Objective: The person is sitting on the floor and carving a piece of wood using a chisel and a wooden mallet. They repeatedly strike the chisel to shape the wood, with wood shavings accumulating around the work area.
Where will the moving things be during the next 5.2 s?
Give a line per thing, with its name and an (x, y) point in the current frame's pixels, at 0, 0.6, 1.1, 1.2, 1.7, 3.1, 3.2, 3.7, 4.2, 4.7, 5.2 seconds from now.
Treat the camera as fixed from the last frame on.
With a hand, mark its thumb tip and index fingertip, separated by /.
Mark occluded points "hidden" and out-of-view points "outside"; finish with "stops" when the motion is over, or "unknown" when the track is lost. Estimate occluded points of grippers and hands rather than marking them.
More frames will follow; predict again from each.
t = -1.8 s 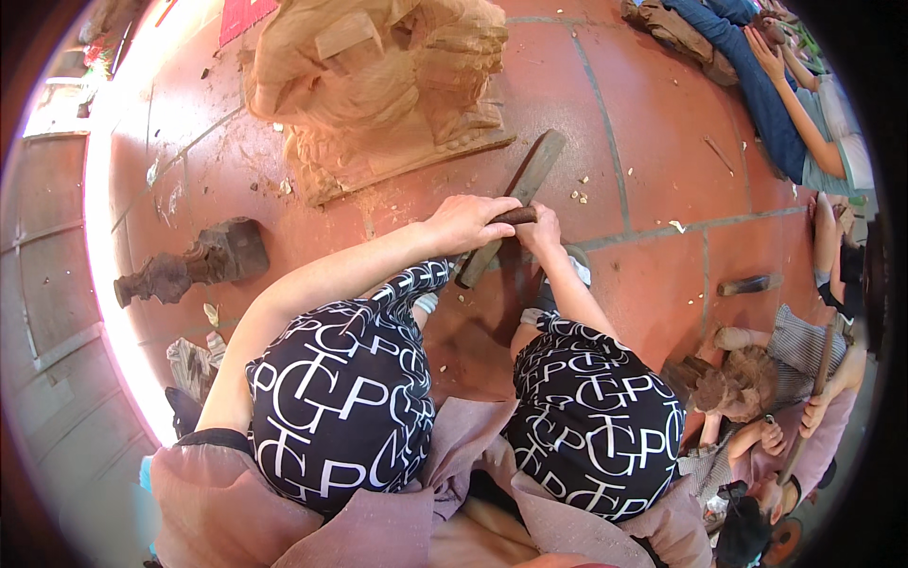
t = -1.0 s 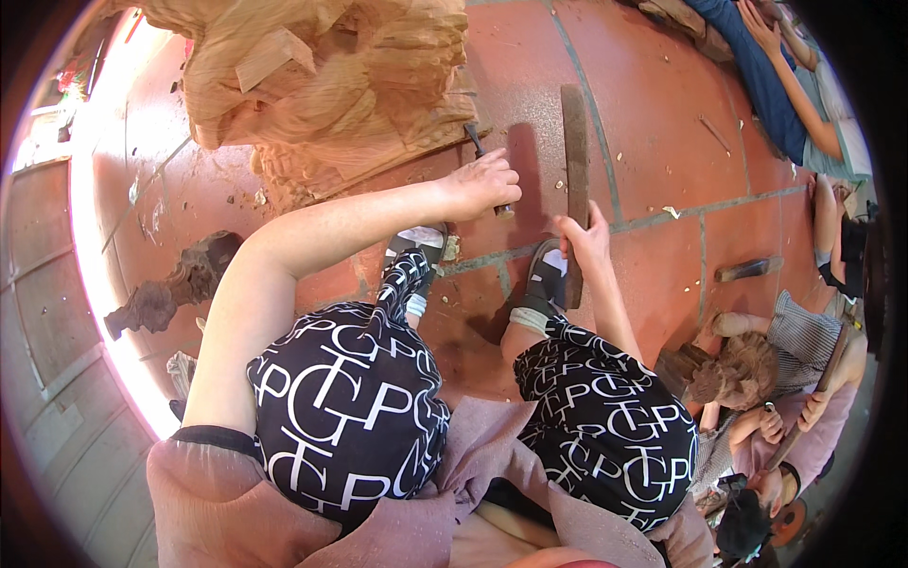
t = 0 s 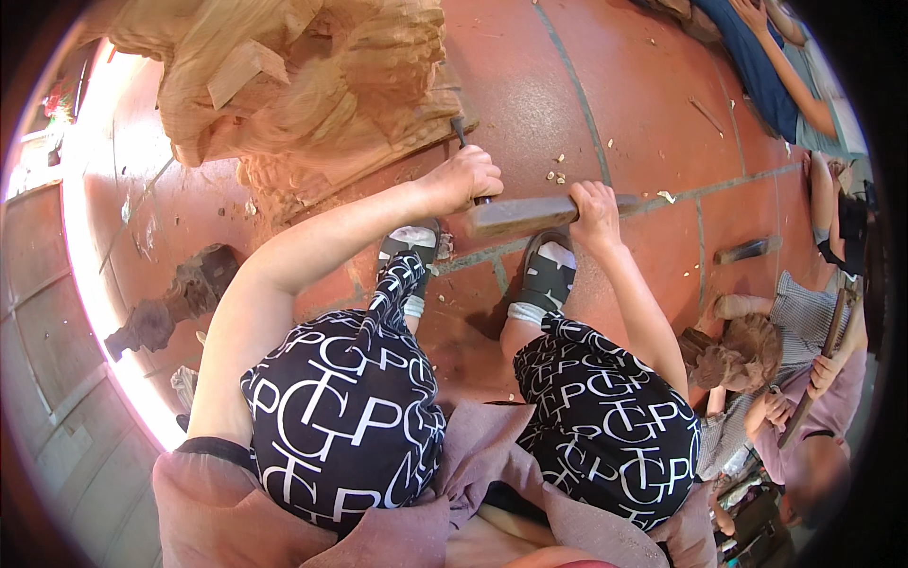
chisel with dark wooden handle: (471, 162) (467, 163) (455, 172) (465, 178) (478, 157) (505, 139) (500, 132) (510, 122) (505, 119) (502, 157) (437, 138)
long wooden mallet bar: (550, 212) (544, 211) (523, 231) (521, 235) (539, 218) (573, 231) (570, 229) (602, 203) (580, 196) (559, 226) (570, 236)
left hand: (483, 198)/(480, 194) (476, 198)/(474, 194) (477, 205)/(472, 200) (480, 211)/(478, 208) (490, 183)/(492, 177) (555, 163)/(540, 141) (552, 155)/(532, 136) (556, 135)/(537, 119) (547, 125)/(532, 112) (530, 164)/(525, 131) (452, 165)/(450, 110)
right hand: (571, 212)/(570, 201) (565, 209)/(561, 197) (555, 222)/(553, 210) (551, 228)/(549, 215) (566, 220)/(565, 205) (557, 234)/(559, 221) (555, 235)/(557, 223) (571, 209)/(580, 196) (560, 212)/(572, 192) (539, 240)/(550, 221) (555, 257)/(555, 255)

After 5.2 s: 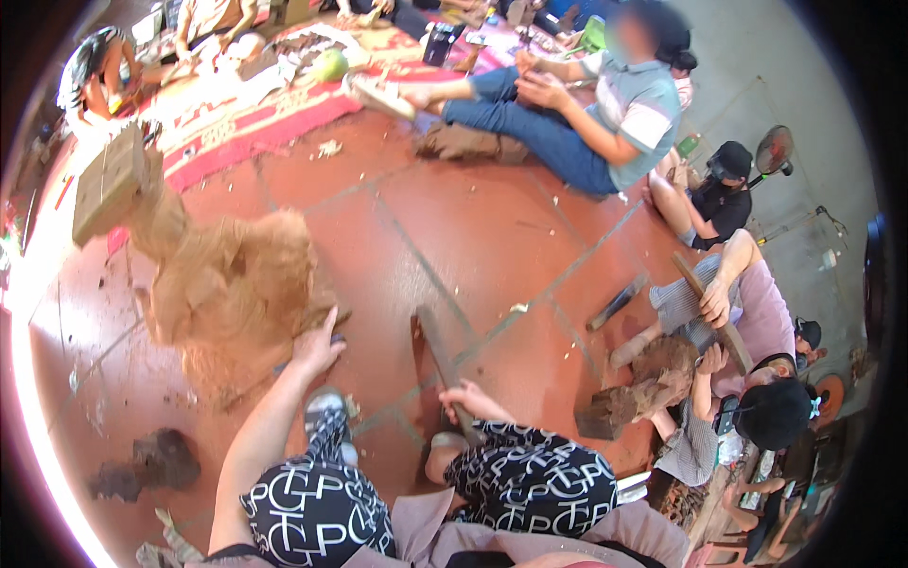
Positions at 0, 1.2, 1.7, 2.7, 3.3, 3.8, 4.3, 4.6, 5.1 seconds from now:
chisel with dark wooden handle: (326, 329) (354, 342) (349, 342) (353, 346) (348, 350) stops
long wooden mallet bar: (447, 375) (440, 403) (425, 377) (424, 385) (424, 387) (424, 391) (434, 401) (425, 398) (414, 373)
left hand: (342, 348)/(331, 305) (373, 367)/(368, 363) (365, 372)/(363, 369) (370, 373)/(366, 371) (371, 370)/(365, 369) (365, 372)/(363, 367) (366, 372)/(361, 368) (364, 376)/(360, 370) (356, 381)/(356, 373)
right hand: (441, 394)/(442, 394) (459, 394)/(460, 381) (451, 374)/(448, 366) (448, 377)/(448, 370) (450, 375)/(447, 368) (449, 377)/(446, 369) (452, 371)/(448, 363) (448, 370)/(443, 364) (441, 363)/(432, 356)

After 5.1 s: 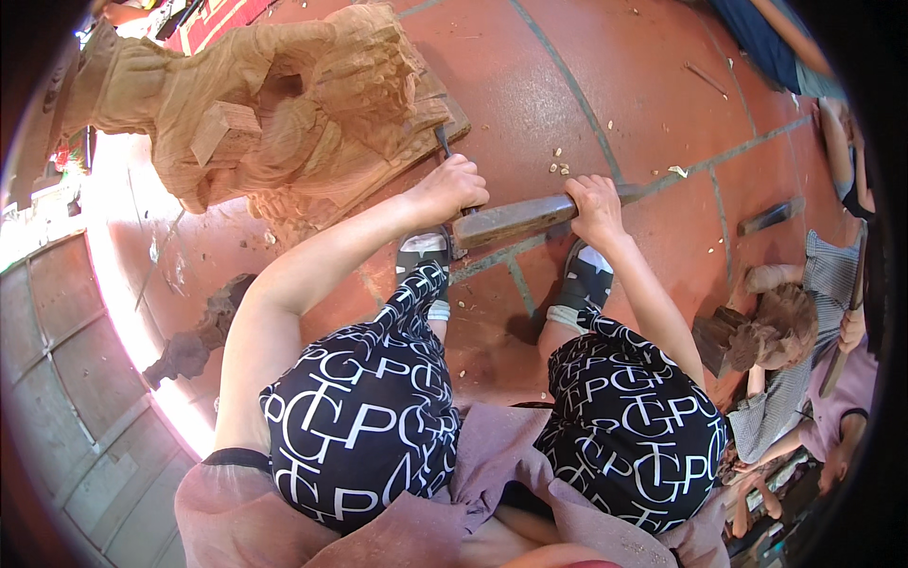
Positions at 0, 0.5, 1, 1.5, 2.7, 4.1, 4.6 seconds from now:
chisel with dark wooden handle: (454, 170) (446, 175) (453, 182) (449, 173) (464, 181) (495, 121) (489, 110)
long wooden mallet bar: (539, 214) (539, 235) (532, 236) (544, 223) (539, 241) (607, 173) (581, 179)
left hand: (466, 215)/(466, 206) (458, 211)/(456, 204) (469, 216)/(464, 210) (463, 205)/(460, 199) (484, 210)/(481, 208) (541, 119)/(527, 103) (535, 102)/(515, 94)
right hand: (575, 209)/(566, 198) (574, 212)/(567, 205) (573, 226)/(565, 216) (580, 217)/(575, 208) (572, 227)/(569, 218) (580, 195)/(585, 183) (569, 203)/(577, 181)

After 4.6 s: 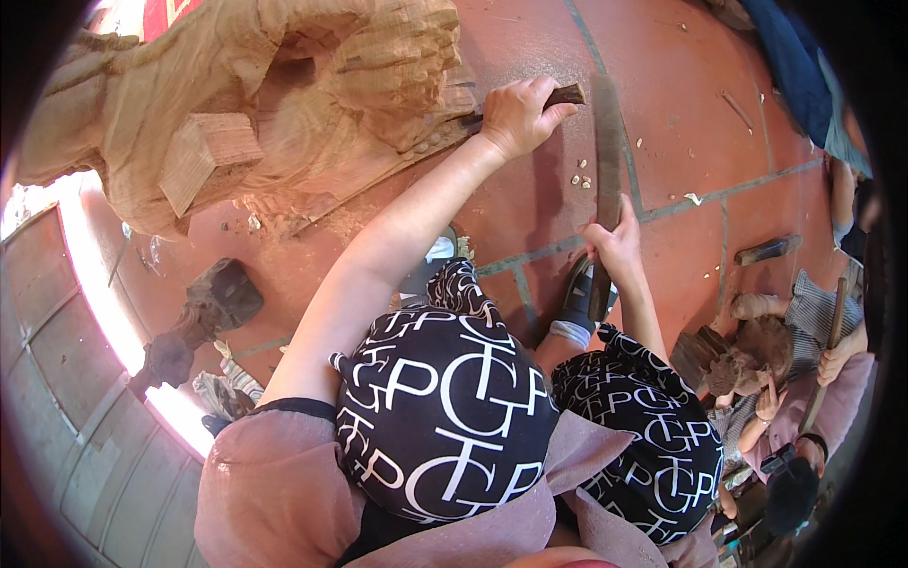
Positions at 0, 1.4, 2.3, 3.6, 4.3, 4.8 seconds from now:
chisel with dark wooden handle: (522, 106) (518, 104) (533, 148) (524, 111) (521, 111) (517, 116)
long wooden mallet bar: (607, 199) (605, 177) (611, 206) (631, 196) (628, 189) (598, 195)
left hand: (576, 109)/(553, 94) (564, 104)/(546, 89) (586, 172)/(580, 143) (576, 119)/(559, 104) (569, 118)/(554, 102) (568, 120)/(553, 104)
right hand: (591, 222)/(601, 199) (596, 206)/(605, 181) (587, 231)/(597, 207) (606, 219)/(620, 194) (600, 211)/(614, 186) (591, 220)/(604, 193)

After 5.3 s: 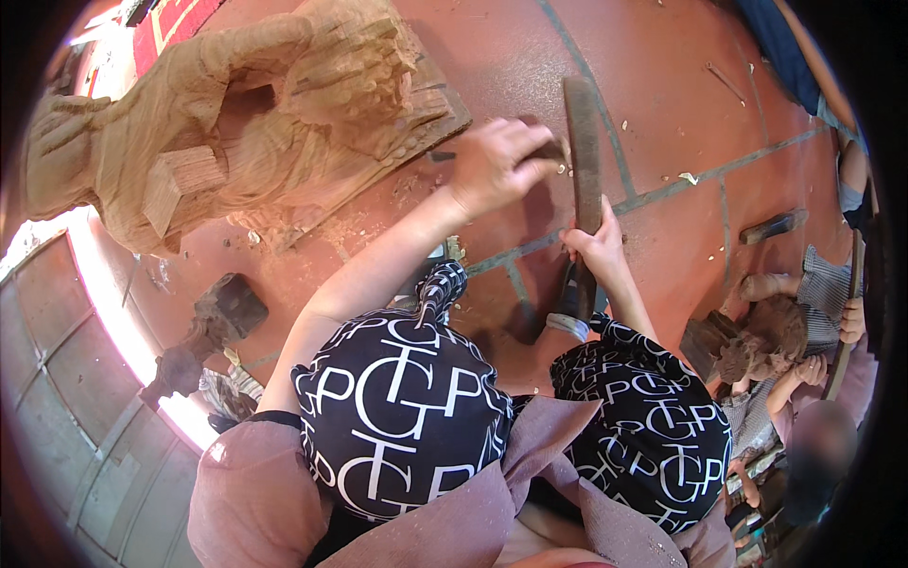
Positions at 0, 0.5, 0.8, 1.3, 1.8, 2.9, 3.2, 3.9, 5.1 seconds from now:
chisel with dark wooden handle: (497, 151) (510, 120) (511, 116) (516, 115) (507, 99) (497, 102) stops
long wooden mallet bar: (586, 199) (598, 202) (649, 187) (641, 182) (604, 174) (603, 168) (592, 165) (591, 173) (608, 158)
left hand: (553, 163)/(546, 137) (568, 135)/(543, 118) (570, 125)/(544, 110) (574, 125)/(550, 111) (561, 98)/(535, 91) (549, 96)/(525, 87) (542, 97)/(522, 86) (546, 103)/(529, 90) (535, 106)/(523, 93)
right hand: (564, 229)/(575, 201) (575, 225)/(585, 202) (611, 207)/(628, 183) (604, 205)/(621, 181) (599, 206)/(612, 182) (595, 200)/(607, 169) (589, 211)/(601, 170) (589, 211)/(600, 175) (593, 192)/(607, 161)

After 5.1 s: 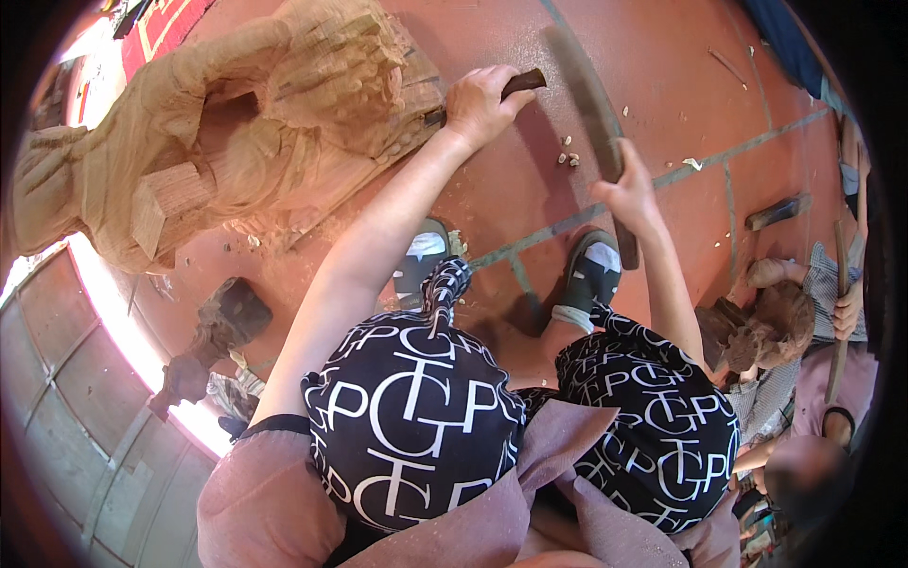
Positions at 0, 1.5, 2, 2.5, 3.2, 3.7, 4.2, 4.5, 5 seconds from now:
chisel with dark wooden handle: (485, 97) (501, 122) (500, 113) (487, 103) (497, 126) (499, 115) (490, 116) (498, 114) (494, 104)
long wooden mallet bar: (607, 145) (613, 186) (634, 181) (583, 175) (610, 184) (591, 191) (582, 188) (621, 183) (614, 177)
left hand: (529, 95)/(516, 82) (556, 141)/(543, 123) (545, 114)/(530, 106) (534, 97)/(518, 94) (549, 135)/(532, 123) (538, 116)/(525, 109) (529, 115)/(518, 107) (538, 117)/(528, 108) (534, 101)/(520, 95)
right hand: (593, 181)/(606, 148) (591, 218)/(601, 198) (590, 200)/(606, 185) (573, 200)/(587, 168) (585, 209)/(600, 182) (565, 214)/(581, 187) (569, 210)/(582, 177) (595, 193)/(608, 176) (582, 197)/(598, 170)

